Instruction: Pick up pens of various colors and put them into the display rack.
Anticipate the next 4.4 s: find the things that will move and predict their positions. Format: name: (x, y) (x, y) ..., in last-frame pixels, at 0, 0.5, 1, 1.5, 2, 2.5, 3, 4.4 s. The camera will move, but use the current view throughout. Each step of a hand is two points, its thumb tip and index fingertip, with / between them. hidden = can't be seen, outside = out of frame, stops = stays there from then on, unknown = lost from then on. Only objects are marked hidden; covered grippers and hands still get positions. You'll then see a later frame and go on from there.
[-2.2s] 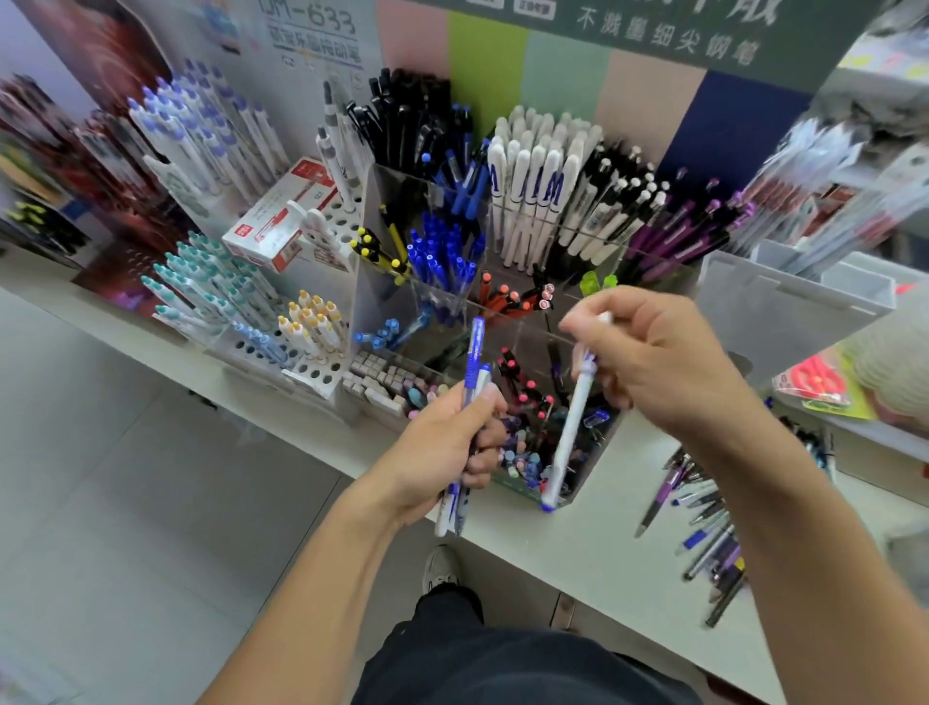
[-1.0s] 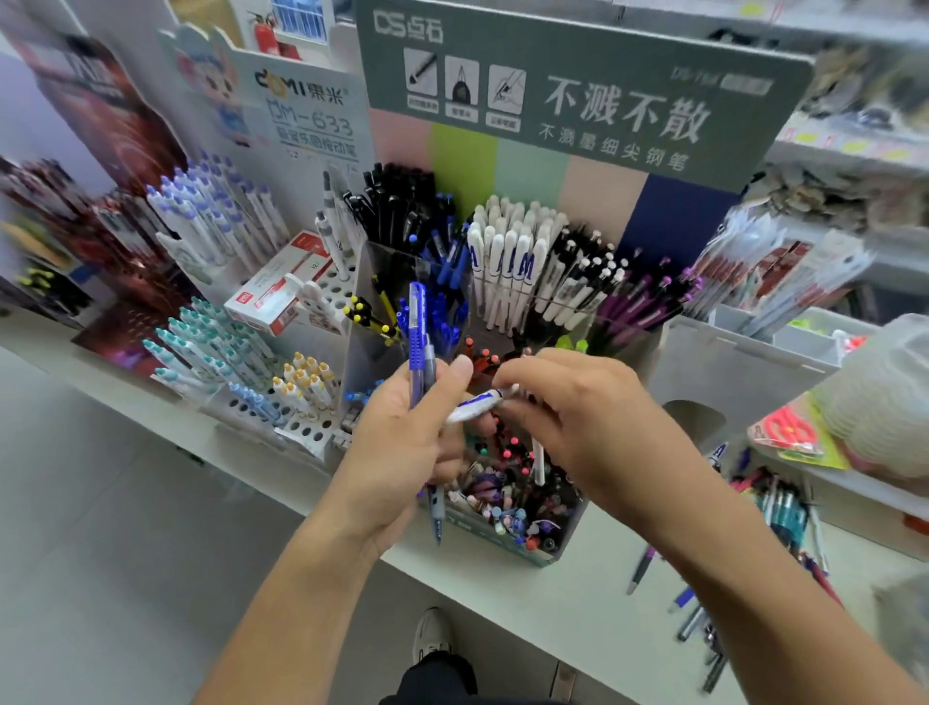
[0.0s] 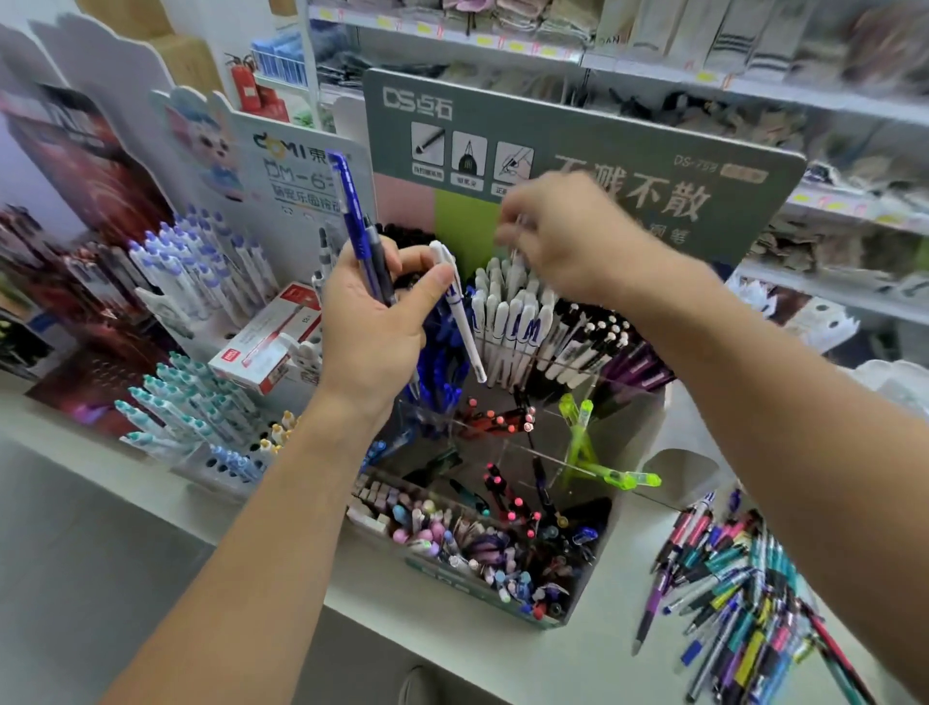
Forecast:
white pen with blue clip: (517, 269) (508, 290) hidden hidden hidden hidden hidden hidden
white pen with blue clip: (460, 314) (463, 297) (535, 200) (557, 206) (563, 270) (533, 306) (545, 312) hidden
blue capped pen: (360, 240) (358, 223) (386, 130) (434, 281) (430, 277) (420, 274) (405, 279) (584, 521)
grey gel pen: (382, 276) (382, 260) (412, 183) hidden hidden hidden (417, 305) (500, 520)
left hand: (445, 269)/(400, 268) (450, 252)/(399, 255) (488, 177)/(438, 186) (506, 315)/(456, 305) (497, 313)/(449, 304) (497, 312)/(441, 299) (481, 323)/(435, 306) (492, 496)/(504, 476)
right hand: (496, 220)/(501, 238) (524, 274)/(513, 281) (524, 217)/(519, 155) (564, 168)/(558, 143) (560, 241)/(559, 213) (531, 283)/(523, 280) (565, 304)/(544, 292) (583, 521)/(586, 507)

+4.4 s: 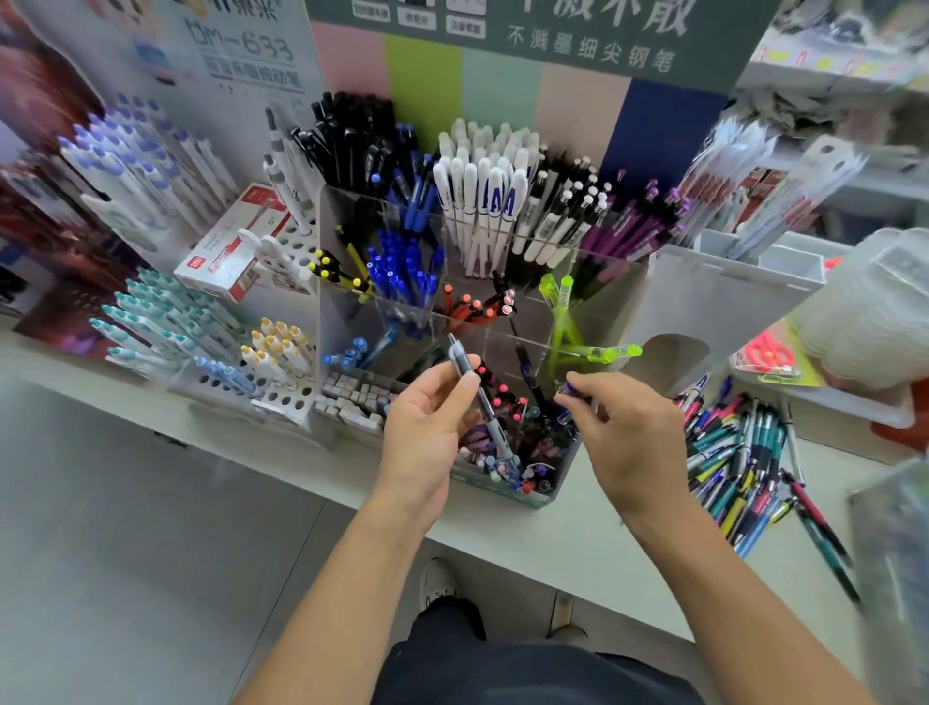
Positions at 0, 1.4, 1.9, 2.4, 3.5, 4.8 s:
grey gel pen: (480, 400) (401, 381) (536, 301) (552, 353) (602, 301) hidden
left hand: (472, 378)/(483, 359) (391, 390)/(387, 375) (489, 319)/(492, 301) (491, 385)/(482, 378) (525, 301)/(495, 258) (708, 455)/(647, 421)
right hand: (565, 398)/(568, 384) (438, 372)/(428, 364) (603, 272)/(587, 274) (597, 343)/(584, 319) (648, 265)/(626, 260) (768, 508)/(764, 524)

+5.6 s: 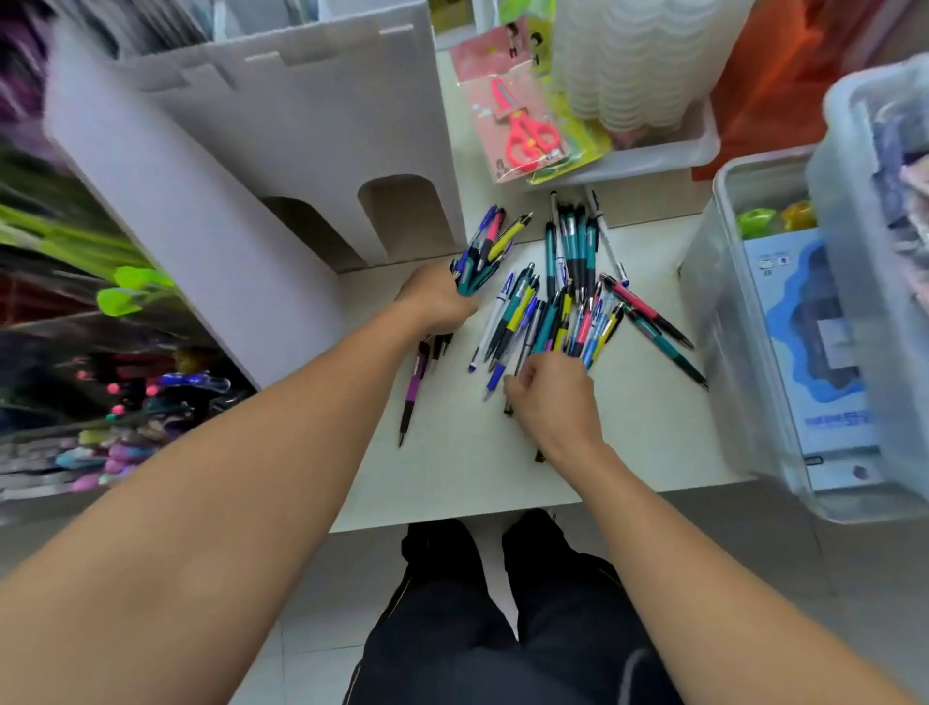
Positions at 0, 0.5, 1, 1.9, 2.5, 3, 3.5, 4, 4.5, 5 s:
yellow mechanical pencil: (496, 250) (439, 316) (333, 354) (153, 354) outside outside hidden hidden hidden hidden
pair of teal mechanical pencils: (469, 279) (426, 351) (342, 425) (179, 479) outside outside outside outside outside (54, 428)
bunch of pink mechanical pencils: (476, 262) (425, 343) (340, 408) (190, 441) outside outside outside outside outside outside
teal mechanical pencil: hidden hidden (322, 437) (138, 496) outside outside outside outside outside outside
left hand: (471, 302)/(458, 305) (432, 386)/(428, 385) (346, 445)/(334, 450) (217, 495)/(177, 491) outside outside outside outside outside outside
right hand: (511, 376)/(523, 398) (519, 342)/(517, 367) (415, 391)/(382, 366) (66, 253)/(86, 267) outside outside outside outside outside outside

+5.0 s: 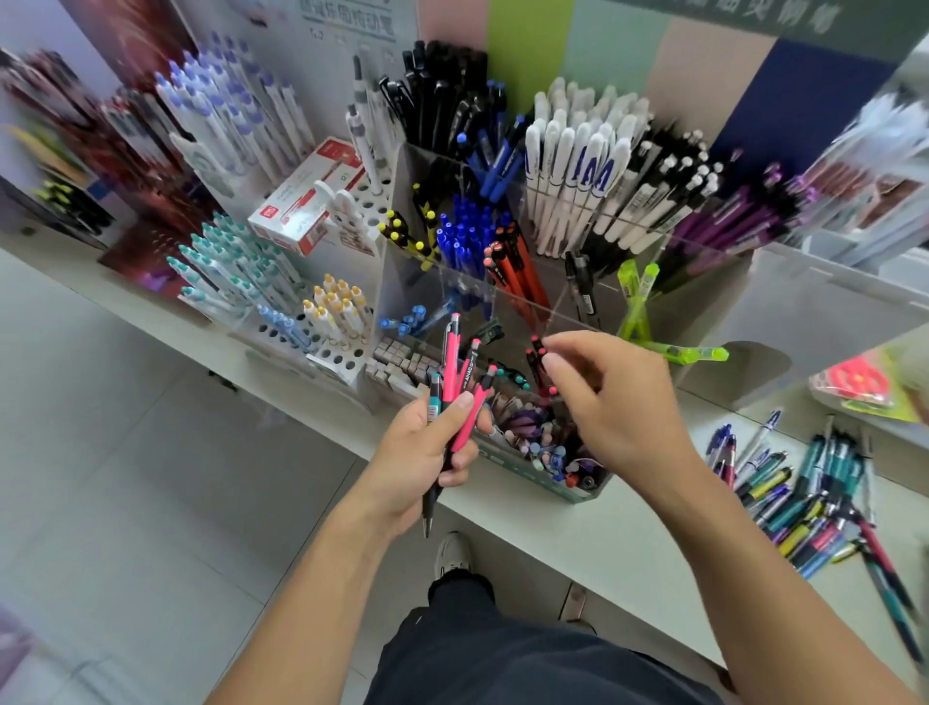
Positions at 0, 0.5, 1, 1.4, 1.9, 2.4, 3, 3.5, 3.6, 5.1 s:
bunch of pink mechanical pencils: (453, 410) (580, 415) (679, 391) (612, 344) (582, 384) (546, 367) (571, 378) (561, 375) stops
teal mechanical pencil: (433, 443) (520, 452) (500, 457) (474, 439) (473, 394) (480, 345) (523, 366) (520, 374) (520, 374) hidden
left hand: (472, 395)/(484, 411) (570, 431)/(586, 444) (550, 400)/(569, 418) (473, 383)/(520, 394) (476, 371)/(499, 357) (481, 343)/(480, 320) (523, 360)/(522, 337) (505, 381)/(502, 348) (510, 375)/(500, 340) (791, 504)/(787, 505)
right hand: (546, 357)/(542, 342) (643, 394)/(634, 388) (699, 367)/(706, 374) (615, 320)/(630, 319) (564, 399)/(578, 385) (554, 353)/(560, 350) (577, 376)/(568, 346) (578, 387)/(568, 384) (599, 417)/(581, 397) (793, 485)/(796, 511)

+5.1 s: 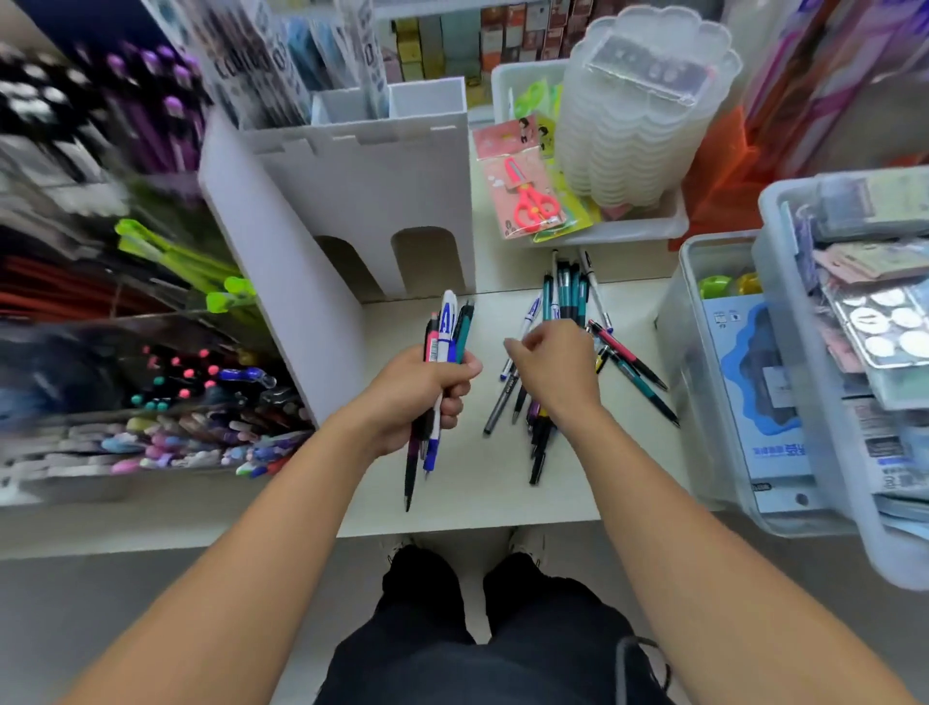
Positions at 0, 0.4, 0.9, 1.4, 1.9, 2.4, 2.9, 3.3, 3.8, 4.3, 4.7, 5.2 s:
white pen with blue clip: (441, 363) (374, 372) (338, 395) (137, 320) outside (18, 273) (56, 374) (98, 298) (165, 328) outside outside (60, 203)
white pen with blue clip: (524, 329) (511, 319) (487, 300) (276, 151) (74, 88) (175, 214) (167, 321) (267, 265) (275, 317) outside (52, 21) (224, 184)
bunch of pink, yellow and teal pencils: (427, 392) (364, 421) (316, 424) (56, 439) outside outside (16, 479) (33, 488) (107, 465) outside outside outside
blue retractable pen: (434, 436) (384, 448) (329, 471) (87, 467) outside (6, 432) (42, 496) (61, 504) (125, 485) outside outside outside
left hand: (480, 367)/(477, 370) (422, 363)/(409, 370) (367, 382)/(352, 395) (99, 361)/(90, 407) outside (48, 376)/(27, 390) (78, 434)/(64, 432) (79, 427)/(71, 429) (150, 420)/(155, 402) outside outside outside
right hand: (511, 340)/(523, 361) (510, 331)/(519, 330) (457, 307)/(442, 309) (134, 191)/(140, 267) outside outside outside/(17, 372) (99, 276)/(92, 286) (158, 323)/(165, 326) outside outside (27, 163)/(57, 179)

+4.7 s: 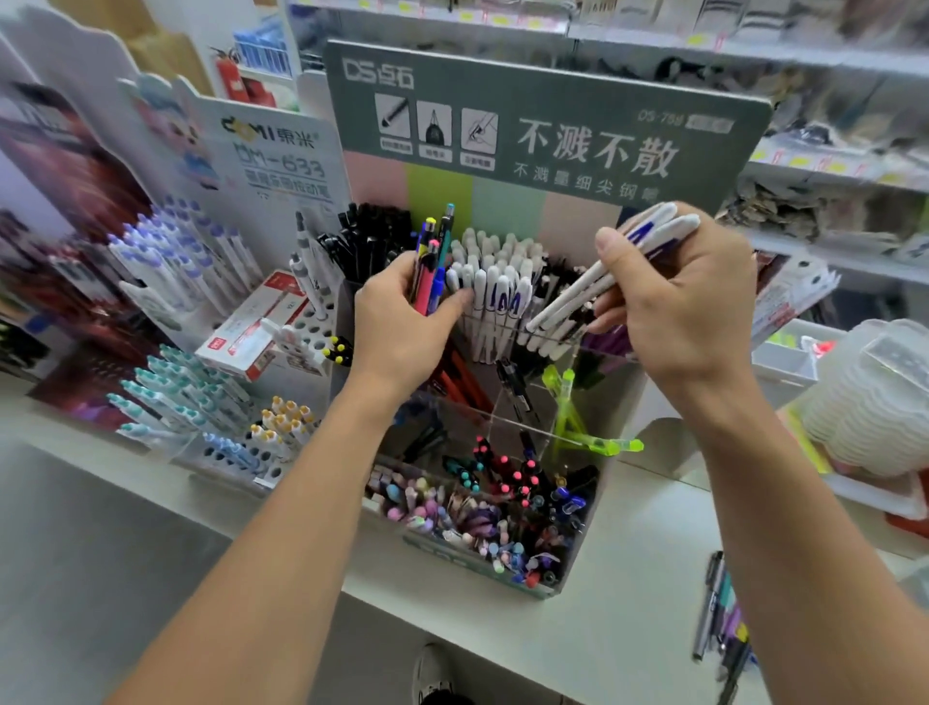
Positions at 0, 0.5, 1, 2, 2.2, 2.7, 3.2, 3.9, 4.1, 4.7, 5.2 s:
white pen with blue clip: (601, 269) (649, 390) (582, 473) hidden hidden hidden hidden hidden hidden hidden hidden
white pen with blue clip: (627, 269) (678, 389) (602, 481) hidden hidden hidden hidden hidden hidden hidden hidden
bunch of pink, yellow and teal pencils: (422, 291) (409, 334) (476, 530) (479, 526) (469, 528) (419, 547) (397, 550) (383, 533) (350, 528) (355, 365) (341, 391)
blue retractable pen: (437, 291) (460, 423) (482, 553) (477, 572) (491, 552) (502, 550) (476, 556) (482, 466) (520, 386) (428, 360) (426, 350)
blue retractable pen: hidden hidden hidden (486, 468) (482, 476) (440, 514) (435, 517) (430, 462) (470, 363) (410, 327) (441, 327)
left hand: (470, 287)/(450, 284) (451, 314)/(429, 308) (517, 492)/(523, 489) (545, 554)/(521, 495) (513, 511)/(511, 496) (451, 526)/(474, 535) (444, 543)/(436, 543) (425, 508)/(437, 536) (392, 496)/(410, 514) (426, 389)/(384, 357) (388, 379)/(377, 381)
right hand: (608, 229)/(617, 261) (649, 365)/(656, 377) (580, 467)/(582, 469) (494, 499)/(506, 506) (528, 493)/(527, 496) (465, 481)/(451, 471) (446, 498)/(451, 502) (453, 415)/(446, 421) (511, 314)/(506, 321) (441, 294)/(442, 296) (469, 299)/(466, 303)

